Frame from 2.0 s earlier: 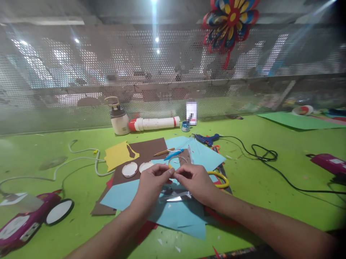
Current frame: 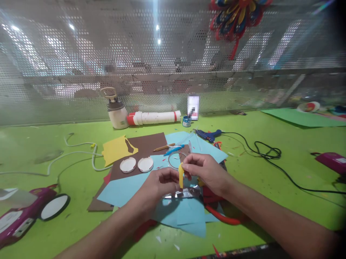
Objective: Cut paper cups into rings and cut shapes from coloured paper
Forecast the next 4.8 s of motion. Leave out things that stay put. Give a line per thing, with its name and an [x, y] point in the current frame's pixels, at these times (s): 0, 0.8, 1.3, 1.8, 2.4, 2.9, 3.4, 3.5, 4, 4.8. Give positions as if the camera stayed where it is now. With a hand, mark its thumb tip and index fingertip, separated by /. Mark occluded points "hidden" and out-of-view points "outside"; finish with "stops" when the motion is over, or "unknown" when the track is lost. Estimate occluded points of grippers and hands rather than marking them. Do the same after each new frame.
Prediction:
small yellow paper tie cutout: [181, 176] [179, 183] [176, 182] [176, 182] [178, 184] [178, 187] [177, 190] [178, 190] [179, 197] [175, 183]
left hand: [184, 189]/[185, 183] [185, 179]/[181, 185] [180, 175]/[177, 182] [181, 175]/[178, 181] [183, 176]/[179, 184] [183, 178]/[178, 185] [187, 181]/[179, 188] [187, 181]/[179, 189] [187, 186]/[181, 192] [181, 172]/[177, 182]
right hand: [180, 165]/[185, 171] [176, 169]/[182, 176] [183, 156]/[180, 170] [177, 171]/[179, 176] [179, 176]/[180, 177] [178, 170]/[181, 178] [177, 175]/[183, 181] [177, 173]/[184, 181] [177, 178]/[184, 187] [178, 171]/[181, 180]

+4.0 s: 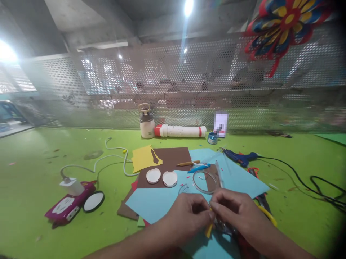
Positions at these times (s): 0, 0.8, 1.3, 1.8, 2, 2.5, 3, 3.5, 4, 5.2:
small yellow paper tie cutout: [210, 227] [205, 208] [206, 199] [206, 198] [226, 174] [220, 176] [191, 177] [112, 180] [116, 180] hidden
large light blue paper sheet: [170, 206] [170, 206] [170, 206] [170, 206] [170, 206] [170, 206] [170, 206] [170, 206] [178, 209] [183, 205]
red paper sheet: [168, 250] [168, 250] [168, 250] [168, 250] [168, 250] [168, 250] [168, 250] [168, 250] [168, 250] [170, 227]
large brown cardboard sheet: [128, 209] [128, 209] [128, 209] [128, 209] [128, 209] [128, 209] [128, 209] [128, 209] [129, 202] [140, 190]
left hand: [220, 216]/[212, 222] [214, 197]/[208, 207] [210, 197]/[208, 200] [211, 197]/[208, 200] [184, 167]/[184, 166] [191, 171]/[192, 173] [197, 178]/[200, 184] [118, 182]/[116, 168] [119, 192]/[123, 187] [137, 187]/[139, 183]
right hand: [208, 203]/[215, 215] [210, 195]/[212, 206] [207, 207]/[213, 219] [204, 210]/[215, 226] [222, 183]/[227, 195] [219, 185]/[224, 197] [197, 193]/[196, 202] [214, 258]/[190, 241] [212, 227]/[200, 219] [186, 242]/[183, 230]

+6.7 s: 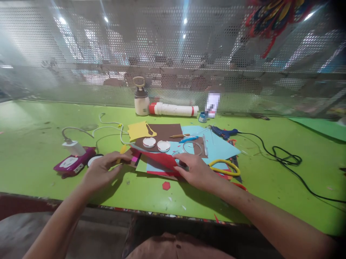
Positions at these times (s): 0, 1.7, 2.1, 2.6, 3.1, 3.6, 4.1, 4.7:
small yellow paper tie cutout: [124, 150] [106, 150] [109, 155] [112, 152] [117, 140] [124, 139] stops
large light blue paper sheet: [173, 151] [169, 158] [171, 155] [171, 155] [171, 154] [171, 157] [171, 157] [177, 160]
red paper sheet: [163, 160] [158, 169] [156, 162] [157, 162] [157, 163] [160, 170] [164, 165] [160, 159]
large brown cardboard sheet: [130, 161] [129, 165] [127, 167] [128, 167] [129, 156] [133, 154] [136, 150] [138, 148]
left hand: [126, 164]/[131, 161] [120, 160]/[122, 151] [121, 161]/[119, 154] [124, 161]/[121, 153] [123, 153]/[125, 142] [129, 155]/[131, 142] [134, 146]/[136, 136] [137, 143]/[136, 132]
right hand: [174, 167]/[171, 160] [174, 172]/[176, 169] [176, 168]/[178, 165] [177, 169]/[179, 166] [177, 169]/[179, 166] [180, 171]/[180, 167] [184, 171]/[181, 165] [203, 190]/[199, 194]

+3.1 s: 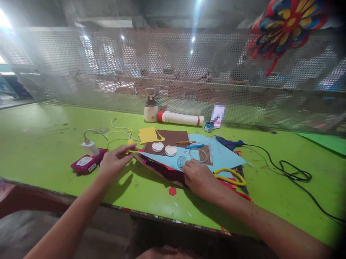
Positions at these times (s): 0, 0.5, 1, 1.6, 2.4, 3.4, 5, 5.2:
small yellow paper tie cutout: [130, 144] [135, 143] [139, 145] [137, 144] [134, 143] [131, 159] hidden [158, 159]
large light blue paper sheet: [177, 161] [177, 163] [177, 163] [184, 166] [185, 166] [182, 166] [182, 170] [181, 170]
red paper sheet: [164, 168] [166, 175] [170, 171] [167, 164] [168, 164] [166, 180] stops
large brown cardboard sheet: [139, 159] [142, 158] [146, 154] [148, 152] [147, 152] [137, 171] [135, 166] [135, 166]
left hand: [135, 156]/[136, 146] [139, 158]/[142, 146] [144, 150]/[146, 141] [147, 147]/[146, 138] [146, 148]/[144, 139] [135, 168]/[134, 165] [161, 173]/[167, 171] [161, 171]/[168, 171]
right hand: [183, 176]/[184, 173] [185, 178]/[186, 174] [190, 178]/[187, 173] [209, 198]/[205, 201] [206, 187]/[208, 190] [207, 186]/[203, 186] [208, 188]/[199, 171] [203, 148]/[202, 146]

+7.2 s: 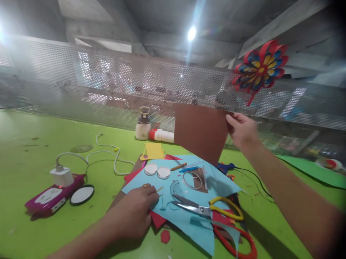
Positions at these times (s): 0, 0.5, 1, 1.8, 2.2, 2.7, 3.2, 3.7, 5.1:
brown paper sheet: [201, 131] [219, 228] [188, 218] [154, 148] [174, 198] [199, 192] [201, 195] [200, 193] [196, 185]
large scissors with red and yellow handles: [209, 212] hidden hidden [221, 220] [254, 186] [272, 231] [240, 229] [245, 235] [213, 219]
right hand: [227, 114]/[224, 113] [229, 159]/[226, 161] [219, 174]/[215, 175] [229, 230]/[220, 213] [251, 191]/[247, 184] [281, 258]/[265, 233] [246, 245]/[238, 227] [245, 248]/[234, 229] [215, 224]/[216, 240]

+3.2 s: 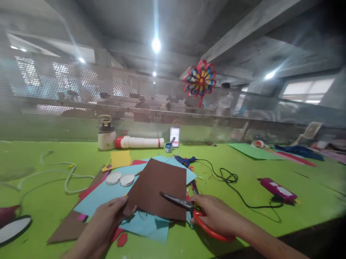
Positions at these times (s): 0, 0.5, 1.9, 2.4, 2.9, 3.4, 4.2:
brown paper sheet: [161, 189] [160, 188] [153, 180] stops
large scissors with red and yellow handles: [192, 208] [195, 211] [163, 205] [164, 209] [163, 208] [162, 207] [164, 205]
left hand: [135, 196]/[136, 200] [128, 208]/[127, 213] [129, 207]/[126, 217] [130, 208]/[127, 220] [130, 208]/[128, 219] [130, 208]/[127, 220] [127, 207]/[125, 217]
right hand: [194, 219]/[191, 207] [192, 221]/[189, 210] [159, 208]/[166, 222] [159, 219]/[165, 227] [156, 213]/[162, 225] [155, 209]/[165, 223] [156, 207]/[167, 221]

